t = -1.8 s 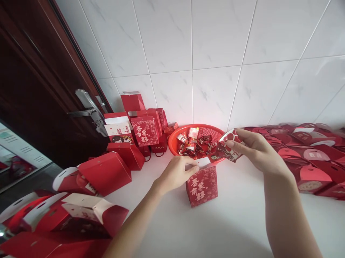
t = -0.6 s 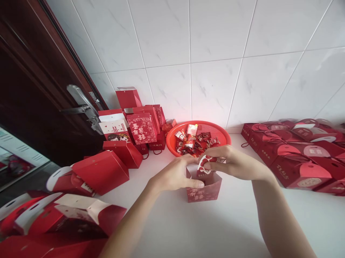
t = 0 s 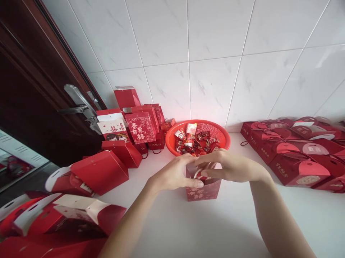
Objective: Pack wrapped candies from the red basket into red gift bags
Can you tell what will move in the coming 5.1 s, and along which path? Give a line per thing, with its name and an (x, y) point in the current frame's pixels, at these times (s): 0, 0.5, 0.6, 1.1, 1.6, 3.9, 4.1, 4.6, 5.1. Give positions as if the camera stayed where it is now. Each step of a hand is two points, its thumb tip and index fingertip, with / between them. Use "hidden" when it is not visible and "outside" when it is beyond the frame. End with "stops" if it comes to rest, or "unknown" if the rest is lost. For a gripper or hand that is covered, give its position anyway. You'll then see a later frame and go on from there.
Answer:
red floral gift bag with gold characters: (203, 186) (203, 185) (202, 185) (205, 177) (216, 184) hidden hidden hidden hidden
red and cream cartoon gift bag: (91, 213) (91, 213) (91, 213) (91, 213) (91, 213) (118, 199) (143, 189) (153, 158) (153, 158)
plain red gift bag with window: (65, 248) (65, 248) (65, 248) (65, 248) (65, 248) (65, 248) (65, 248) (65, 248) (128, 210)
left hand: (204, 185)/(205, 168) (199, 180)/(205, 165) (195, 178)/(205, 160) (194, 159)/(197, 146) (207, 168)/(212, 168) (97, 213)/(107, 196) (131, 195)/(142, 181) (127, 168)/(126, 162) (138, 186)/(131, 180)
right hand: (202, 171)/(193, 170) (210, 156)/(204, 150) (211, 161)/(203, 147) (210, 160)/(203, 150) (227, 171)/(219, 169) (314, 152)/(311, 148) (239, 172)/(234, 164) (193, 201)/(185, 196) (159, 181)/(158, 162)

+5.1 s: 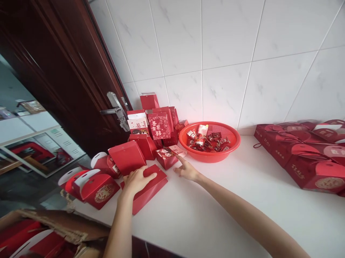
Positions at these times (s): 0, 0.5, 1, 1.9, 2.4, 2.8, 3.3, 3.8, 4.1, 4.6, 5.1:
plain red gift bag with window: (147, 188) (169, 164) (204, 168) (211, 178) stops
left hand: (154, 172)/(149, 168) (164, 154)/(161, 150) (197, 155)/(198, 155) (205, 155)/(209, 157) (196, 156)/(199, 154) (206, 158)/(206, 153) (207, 136)/(213, 132) (207, 136)/(210, 125) (210, 135)/(211, 124) (211, 137)/(214, 128) (211, 158)/(219, 153)
right hand: (172, 170)/(172, 155) (185, 152)/(180, 154) (213, 156)/(211, 161) (223, 132)/(221, 138) (214, 130)/(215, 133) (214, 132)/(215, 134) (212, 132)/(212, 132) (216, 135)/(213, 136) (213, 134)/(213, 135) (212, 136)/(213, 135) (217, 133)/(218, 130)

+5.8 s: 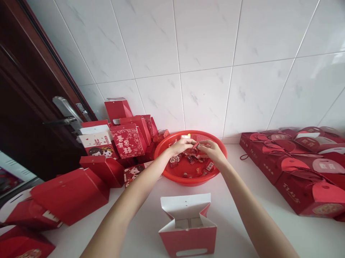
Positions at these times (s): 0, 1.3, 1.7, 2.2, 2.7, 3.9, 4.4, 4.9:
handful of assorted wrapped candies: (201, 148) (211, 146) (212, 146) (216, 145) stops
left hand: (195, 147)/(200, 146) (194, 165)/(188, 160) (195, 169)/(187, 160) (199, 159)/(200, 155) (194, 153)/(195, 147) unknown
right hand: (197, 147)/(198, 144) (206, 138)/(207, 138) (209, 137)/(211, 138) (215, 135)/(218, 140) (214, 135)/(215, 138) (215, 133)/(214, 134) (216, 137)/(214, 136) (216, 139)/(216, 135)

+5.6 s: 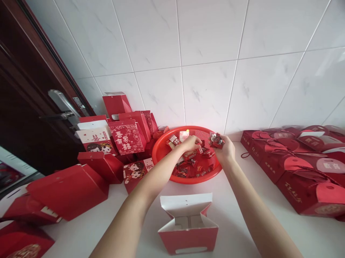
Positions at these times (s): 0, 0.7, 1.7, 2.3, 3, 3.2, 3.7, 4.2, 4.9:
plain red gift bag with window: (188, 229) (188, 229) (188, 229) (188, 229) (188, 229) (188, 229) (191, 227) (189, 214) (179, 197)
handful of assorted wrapped candies: (217, 140) (213, 138) (212, 141) (210, 141) (205, 161) (213, 167) (186, 193) (187, 186) (187, 167)
left hand: (200, 148)/(203, 147) (193, 152)/(197, 145) (190, 160)/(195, 158) (197, 160)/(202, 153) (189, 169)/(189, 155) (179, 195)/(181, 181) (179, 217)/(190, 203) (171, 205)/(183, 191) (165, 187)/(183, 172)
right hand: (218, 136)/(218, 134) (215, 136)/(216, 132) (210, 136)/(213, 134) (209, 136)/(212, 133) (201, 156)/(205, 145) (209, 164)/(210, 151) (191, 189)/(181, 183) (190, 187)/(180, 176) (185, 168)/(180, 166)

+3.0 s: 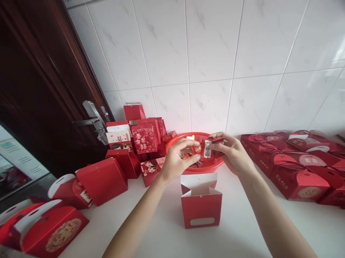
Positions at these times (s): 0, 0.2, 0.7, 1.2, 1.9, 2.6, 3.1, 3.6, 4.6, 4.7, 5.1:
plain red gift bag with window: (201, 204) (201, 204) (202, 201) (199, 193) (191, 182) (191, 181) (191, 182) (190, 183) (187, 184) stops
handful of assorted wrapped candies: (211, 148) (217, 151) (199, 169) (200, 164) (198, 154) hidden hidden hidden hidden hidden hidden
dark red wrapped candy: hidden hidden outside outside outside outside (218, 245) (200, 161) (191, 154) stops
left hand: (200, 155)/(200, 146) (195, 170)/(195, 162) (193, 189)/(201, 181) (187, 183)/(195, 175) (180, 173)/(193, 162) (182, 172)/(193, 161) (181, 171)/(193, 161) (188, 168)/(193, 159) (187, 151)/(189, 154) (189, 154)/(188, 149) (188, 154)/(187, 146)
right hand: (208, 144)/(211, 139) (214, 148)/(214, 141) (202, 167)/(195, 163) (202, 165)/(195, 158) (197, 154)/(194, 154) (216, 200)/(206, 192) (222, 250)/(215, 257) (205, 156)/(204, 155) (196, 157)/(193, 150) (196, 157)/(192, 148) (199, 153)/(200, 147)

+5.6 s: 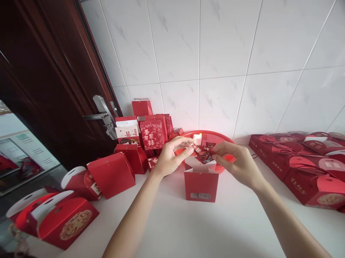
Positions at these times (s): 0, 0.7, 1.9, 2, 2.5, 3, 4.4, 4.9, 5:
plain red gift bag with window: (201, 183) (202, 180) (200, 169) (206, 170) (213, 172) (210, 175) hidden hidden hidden
left hand: (195, 149)/(195, 144) (192, 170)/(197, 154) (194, 146)/(189, 132) (194, 146)/(191, 132) (196, 148)/(193, 138) (198, 149)/(202, 150) (184, 145)/(185, 143) (164, 141)/(165, 139) (164, 143)/(165, 142)
right hand: (211, 155)/(210, 156) (208, 167)/(204, 149) (217, 153)/(222, 162) (216, 153)/(223, 162) (219, 148)/(217, 153) (221, 149)/(222, 157) unknown

